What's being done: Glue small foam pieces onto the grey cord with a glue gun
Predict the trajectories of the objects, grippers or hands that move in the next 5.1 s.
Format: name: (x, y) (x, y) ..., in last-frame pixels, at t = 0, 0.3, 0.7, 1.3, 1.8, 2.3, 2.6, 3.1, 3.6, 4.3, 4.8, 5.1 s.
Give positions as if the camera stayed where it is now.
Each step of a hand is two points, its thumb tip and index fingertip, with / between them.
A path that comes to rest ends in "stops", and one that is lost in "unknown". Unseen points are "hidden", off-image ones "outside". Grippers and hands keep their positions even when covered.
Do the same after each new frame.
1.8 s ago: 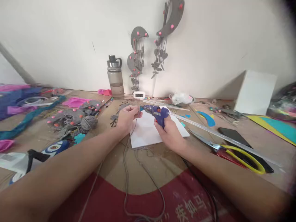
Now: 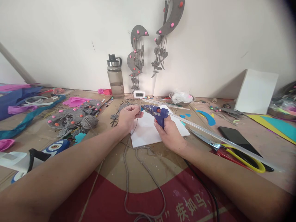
long grey cord: (127, 175) (127, 175) (127, 175) (127, 174) (127, 174) (140, 161) (142, 161) (144, 158) (147, 156) stops
small blue foam piece: (142, 109) (141, 108) (141, 108) (146, 112) (149, 113) (152, 114) (153, 115) (155, 117) (155, 119) (153, 117) (144, 109) (143, 107)
left hand: (143, 107)/(139, 110) (142, 107)/(139, 109) (142, 107)/(138, 110) (146, 113)/(145, 112) (148, 114)/(148, 113) (149, 115)/(150, 116) (150, 116)/(150, 116) (153, 117)/(152, 118) (156, 118)/(155, 118) (154, 116)/(151, 117) (145, 107)/(142, 109) (142, 106)/(139, 107)
right hand: (156, 123)/(156, 118) (156, 122)/(156, 119) (156, 122)/(157, 119) (162, 116)/(167, 119) (159, 114)/(161, 115) (156, 115)/(157, 117) (157, 115)/(157, 117) (158, 115)/(158, 118) (159, 118)/(158, 119) (158, 118)/(158, 119) (160, 114)/(157, 119) (163, 117)/(169, 117)

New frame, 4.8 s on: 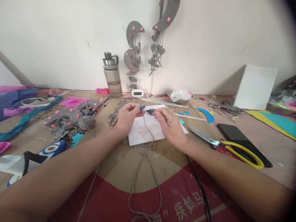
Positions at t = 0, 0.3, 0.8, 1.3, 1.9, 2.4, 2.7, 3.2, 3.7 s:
blue hot glue gun: (152, 112) (160, 113) (162, 103) (164, 103) (159, 108) stops
right hand: (157, 113)/(155, 117) (161, 115)/(168, 115) (165, 114)/(167, 110) (159, 113)/(163, 107) (156, 119)/(157, 110) stops

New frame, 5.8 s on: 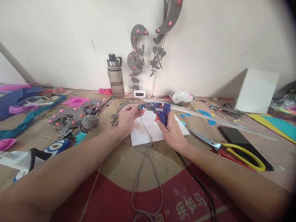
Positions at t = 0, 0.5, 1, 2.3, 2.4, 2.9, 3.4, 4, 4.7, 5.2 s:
blue hot glue gun: (161, 110) (161, 110) (164, 108) (169, 113) stops
small blue foam piece: (142, 107) (142, 107) (141, 106) (149, 108) (149, 109) (150, 111) (150, 112) (150, 112) stops
left hand: (140, 105)/(137, 107) (141, 106)/(138, 108) (140, 105)/(137, 107) (147, 111)/(148, 112) (146, 111)/(148, 111) (149, 110)/(147, 111) (150, 110)/(149, 110) (150, 111)/(149, 112) (151, 111)/(150, 113) (151, 111)/(153, 111)
right hand: (158, 120)/(160, 110) (157, 120)/(159, 110) (161, 117)/(162, 112) (147, 111)/(154, 110) (147, 110)/(153, 110) (151, 111)/(153, 114) (152, 111)/(153, 114) (152, 111)/(153, 115) stops

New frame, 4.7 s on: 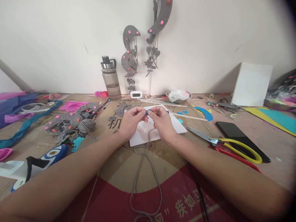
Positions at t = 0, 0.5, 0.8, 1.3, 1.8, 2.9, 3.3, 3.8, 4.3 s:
left hand: (147, 112)/(146, 113) (147, 112)/(149, 111) (149, 113)/(148, 116) (143, 108)/(147, 115) (146, 111)/(147, 117) (151, 118)/(148, 118) (150, 117)/(149, 117) (147, 113)/(146, 115) (145, 111)/(143, 113)
right hand: (149, 111)/(151, 112) (151, 111)/(151, 114) (150, 114)/(150, 116) (148, 116)/(148, 119) (149, 116)/(148, 118) (150, 116)/(149, 118) (150, 115)/(150, 117) (149, 115)/(147, 115) (147, 117)/(148, 113)

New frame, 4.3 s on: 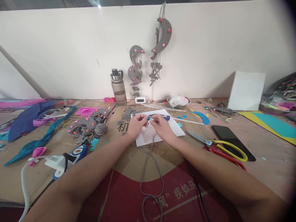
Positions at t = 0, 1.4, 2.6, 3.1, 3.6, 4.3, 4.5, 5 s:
blue hot glue gun: (165, 118) (162, 119) hidden (158, 116) stops
long grey cord: (149, 154) (151, 148) stops
small blue foam piece: (149, 118) (144, 113) stops
left hand: (149, 117)/(148, 119) (144, 112)/(142, 114) stops
right hand: (151, 122)/(152, 119) (161, 124)/(167, 125) unknown

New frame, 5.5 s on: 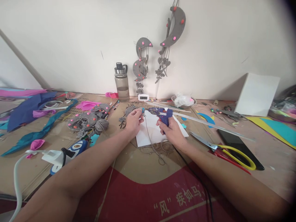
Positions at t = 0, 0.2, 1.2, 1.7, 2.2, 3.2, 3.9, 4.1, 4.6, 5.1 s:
blue hot glue gun: (164, 115) (167, 114) (159, 115) (159, 115) (159, 115) (159, 115) (159, 115) (159, 115) (166, 118) (169, 110)
small blue foam piece: (143, 110) (143, 111) (155, 115) (156, 116) (157, 118) (157, 119) (142, 110) (139, 107) (146, 109) (145, 112)
left hand: (144, 109)/(142, 112) (144, 109)/(142, 112) (152, 116)/(152, 116) (156, 116)/(154, 118) (156, 118)/(155, 120) (155, 121)/(157, 123) (142, 109)/(141, 109) (139, 105)/(138, 107) (146, 108)/(144, 109) (145, 109)/(144, 111)
right hand: (159, 121)/(159, 120) (163, 118)/(163, 118) (153, 120)/(159, 114) (160, 116)/(159, 117) (160, 117)/(159, 116) (160, 120)/(158, 122) (157, 120)/(155, 125) (156, 138)/(154, 145) (165, 123)/(171, 122) (168, 117)/(168, 115)

